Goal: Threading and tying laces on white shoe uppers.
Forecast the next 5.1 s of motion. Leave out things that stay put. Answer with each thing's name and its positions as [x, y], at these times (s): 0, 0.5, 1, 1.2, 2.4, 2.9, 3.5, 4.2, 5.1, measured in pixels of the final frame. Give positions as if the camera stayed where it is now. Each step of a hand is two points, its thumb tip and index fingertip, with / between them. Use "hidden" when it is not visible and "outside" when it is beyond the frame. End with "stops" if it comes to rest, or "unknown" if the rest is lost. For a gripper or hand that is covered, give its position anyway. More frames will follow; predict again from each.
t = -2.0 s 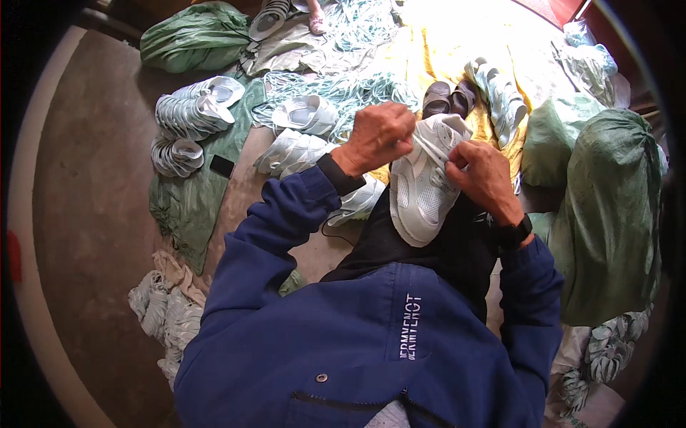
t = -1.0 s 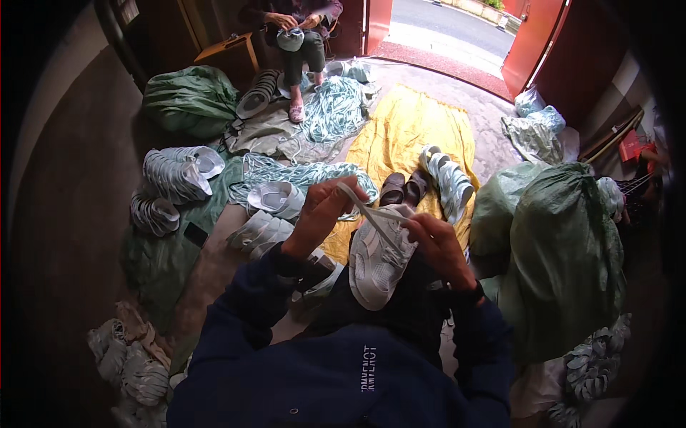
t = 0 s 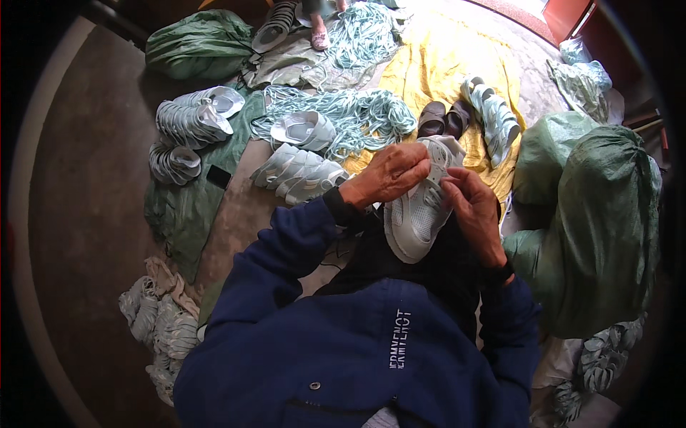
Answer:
pale flat shoelace: [434, 184] [428, 191] [433, 190] [428, 183] [490, 201] [425, 180] [421, 188] stops
left hand: [430, 171]/[421, 171] [422, 181]/[415, 177] [423, 190]/[411, 183] [427, 186]/[407, 175] [447, 166]/[439, 143] [438, 179]/[441, 152] [438, 180]/[442, 153] [439, 181]/[443, 153] [432, 174]/[438, 151]
right hand: [447, 183]/[448, 173] [441, 191]/[443, 177] [444, 184]/[450, 165] [435, 178]/[444, 156] [564, 213]/[560, 203] [456, 178]/[455, 175] [445, 179]/[446, 177] [449, 182]/[452, 181] [457, 201]/[462, 181]

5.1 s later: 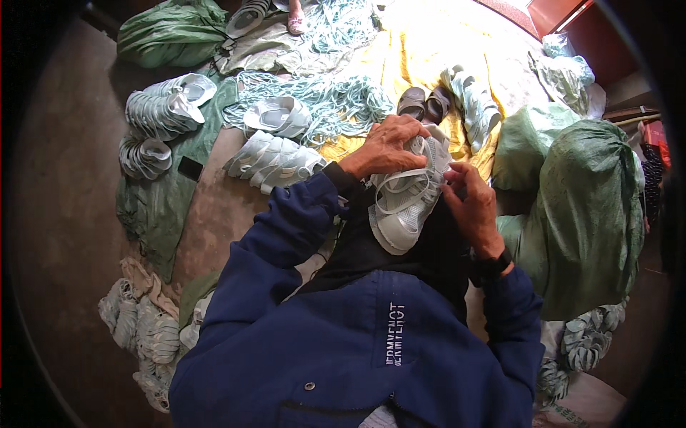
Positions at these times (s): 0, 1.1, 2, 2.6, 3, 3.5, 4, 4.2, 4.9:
white mesh shoe upper: [408, 192] [409, 192] [407, 190] [408, 190] [405, 189] [405, 189] [410, 193] [413, 190] [378, 177]
pale flat shoelace: [409, 178] [410, 186] [425, 181] [442, 179] [422, 177] [421, 175] [437, 174] [429, 173] [423, 164]
left hand: [420, 162]/[425, 137] [426, 174]/[421, 139] [424, 157]/[417, 138] [414, 154]/[418, 131] [402, 141]/[411, 130] [394, 148]/[389, 132] [427, 163]/[421, 150] [417, 143]/[408, 156] [405, 174]/[405, 151]
right hand: [446, 189]/[452, 168] [446, 182]/[453, 161] [456, 192]/[460, 181] [483, 202]/[489, 186] [448, 158]/[442, 150] [415, 127]/[429, 131] [425, 119]/[427, 116] [436, 141]/[444, 132] [417, 176]/[405, 173]

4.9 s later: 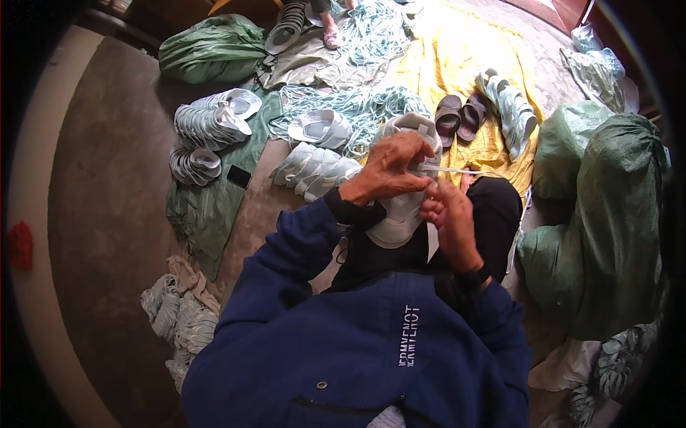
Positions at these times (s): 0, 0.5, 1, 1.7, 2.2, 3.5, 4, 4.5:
white mesh shoe upper: [402, 184] [394, 183] [385, 180] [382, 179] [394, 182] [402, 184] [400, 183] [395, 186]
pale flat shoelace: [445, 170] [446, 152] [443, 186] [411, 157] [467, 163] [429, 187] [433, 184] [421, 180]
left hand: [427, 181]/[427, 158] [416, 176]/[418, 157] [405, 170]/[403, 160] [405, 167]/[408, 157] [407, 178]/[401, 167] [418, 189]/[416, 174] [420, 188]/[417, 174] [415, 186]/[413, 173]
right hand: [441, 183]/[431, 180] [495, 143]/[484, 143] [500, 185]/[490, 192] [425, 149]/[419, 155] [552, 159]/[545, 150] [443, 175]/[438, 183] [439, 173]/[444, 167] [436, 179]/[437, 165]

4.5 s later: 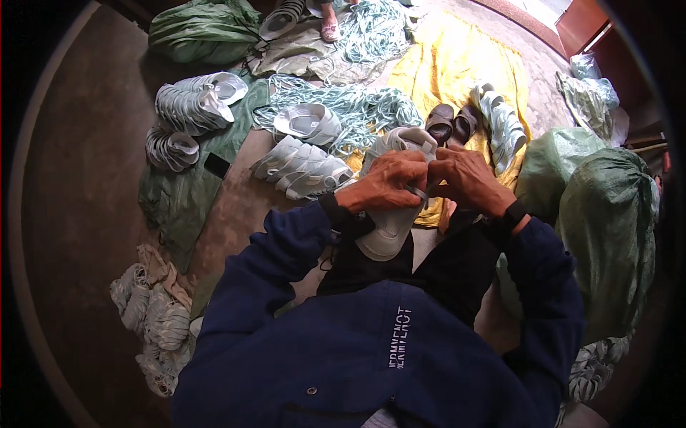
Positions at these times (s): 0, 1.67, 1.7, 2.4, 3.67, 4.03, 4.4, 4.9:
white mesh shoe upper: [393, 197] [433, 208] [432, 208] [428, 205] [427, 206] [427, 209] [434, 210] [446, 217]
pale flat shoelace: [420, 194] [453, 199] [452, 198] [445, 192] [433, 184] [447, 203] [448, 204] [460, 199]
left hand: [414, 199]/[414, 186] [433, 181]/[445, 165] [431, 179]/[441, 165] [410, 172]/[411, 164] [389, 164]/[373, 178] [443, 171]/[415, 177] [460, 163]/[437, 186] [471, 155]/[441, 187]
right hand: [434, 194]/[437, 181] [508, 186]/[507, 181] [504, 184]/[502, 179] [486, 154]/[481, 148] [462, 145]/[457, 136] [418, 169]/[411, 164] [419, 179]/[404, 166] [466, 165]/[460, 167]

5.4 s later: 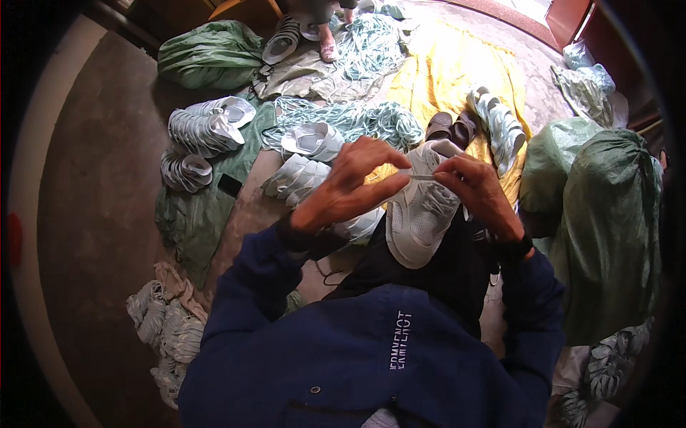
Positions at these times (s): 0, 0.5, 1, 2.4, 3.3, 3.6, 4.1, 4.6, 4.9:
pale flat shoelace: [429, 180] [437, 190] [433, 190] [430, 174] [471, 181] [470, 186] [464, 189] stops
left hand: [408, 184]/[404, 170] [425, 174]/[418, 182] [423, 177]/[415, 183] [424, 173]/[421, 180] [427, 175]/[415, 188] [423, 156]/[423, 179] [416, 152]/[422, 169] [427, 171]/[421, 175] [421, 166]/[418, 181]
right hand: [443, 176]/[443, 172] [445, 165]/[440, 162] [441, 164]/[434, 165] [434, 173]/[431, 159] [549, 200]/[548, 199] [542, 226]/[541, 222] [539, 233]/[537, 232] [534, 237]/[533, 236] [524, 241]/[523, 238]

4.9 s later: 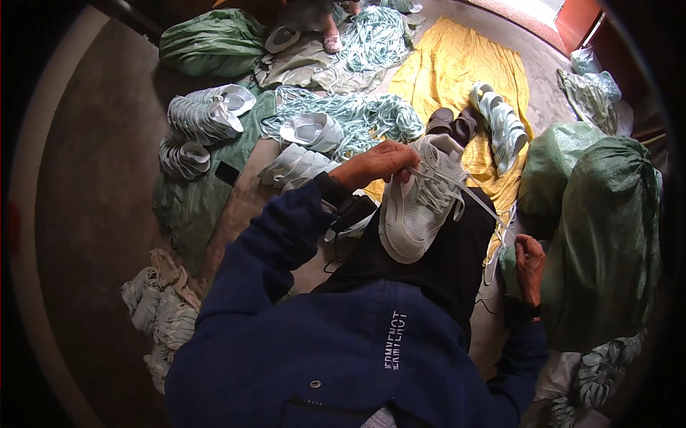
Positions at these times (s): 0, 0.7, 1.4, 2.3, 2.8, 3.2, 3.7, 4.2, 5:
white mesh shoe upper: [419, 200] [420, 202] [422, 202] [417, 198] [423, 202] [418, 200] [401, 194] [383, 190] [381, 189]
pale flat shoelace: [459, 187] [452, 185] [457, 181] [451, 182] [467, 189] [475, 179] [435, 177] [421, 178] [435, 179]
left hand: [418, 160]/[414, 175] [437, 155]/[430, 155] [446, 179]/[435, 178] [373, 116]/[369, 130] [463, 189]/[466, 172] [454, 194]/[459, 177] [437, 185]/[443, 168] [418, 179]/[426, 164] [408, 175]/[403, 160]
right hand: [520, 243]/[519, 239] [492, 200]/[493, 192] [477, 183]/[476, 185] [496, 214]/[495, 214] [476, 196]/[464, 197] [498, 181]/[495, 187] [463, 172]/[451, 182] [423, 178]/[418, 180] [488, 161]/[483, 155]

